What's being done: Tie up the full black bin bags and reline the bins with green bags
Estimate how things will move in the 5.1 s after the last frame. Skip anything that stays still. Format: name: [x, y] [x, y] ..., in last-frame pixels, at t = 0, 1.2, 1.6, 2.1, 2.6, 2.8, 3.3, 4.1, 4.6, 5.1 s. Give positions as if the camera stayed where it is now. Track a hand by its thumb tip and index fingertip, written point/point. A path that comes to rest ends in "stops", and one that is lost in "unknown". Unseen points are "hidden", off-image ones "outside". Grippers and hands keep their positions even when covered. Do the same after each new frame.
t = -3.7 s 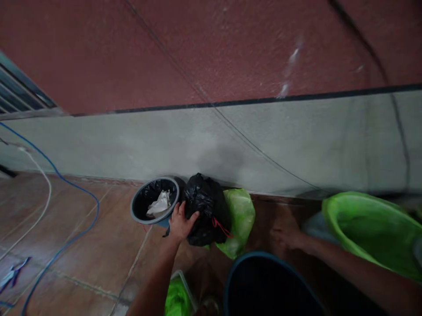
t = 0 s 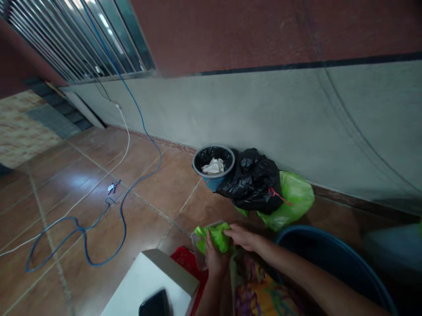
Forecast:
green plastic bin bag: [216, 237] outside outside outside outside outside outside outside outside outside

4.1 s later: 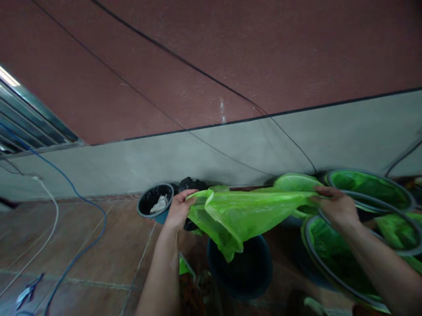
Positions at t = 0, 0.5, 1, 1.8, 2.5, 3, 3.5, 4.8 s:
green plastic bin bag: [241, 215] [242, 217] [242, 223] [242, 212] [251, 211] [251, 222] [264, 229] [261, 221]
left hand: [201, 199]/[200, 194] [238, 220]/[244, 219] [199, 210]/[206, 195] [224, 210]/[233, 196] [203, 203]/[206, 189] [229, 209]/[238, 196] [236, 213]/[242, 199] [227, 203]/[232, 193]
right hand: [304, 194]/[304, 189] [247, 218]/[245, 212] [295, 206]/[283, 199] [260, 204]/[254, 207] [309, 195]/[306, 191] [253, 212]/[248, 207] [280, 198]/[274, 196] [278, 204]/[272, 197]

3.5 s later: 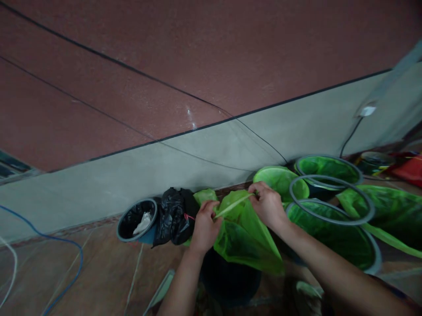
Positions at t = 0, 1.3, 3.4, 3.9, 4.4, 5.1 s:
green plastic bin bag: [244, 232] [242, 223] hidden hidden [233, 271] [227, 262]
left hand: [217, 220]/[221, 205] [206, 212]/[211, 201] unknown

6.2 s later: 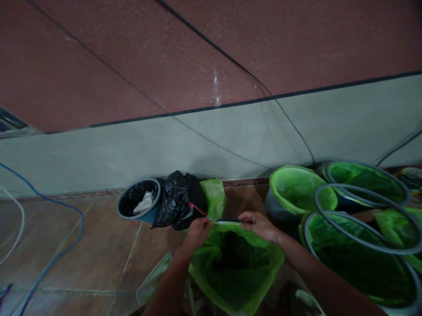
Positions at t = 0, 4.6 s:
left hand: [209, 224]/[212, 229] [225, 305]/[220, 303]

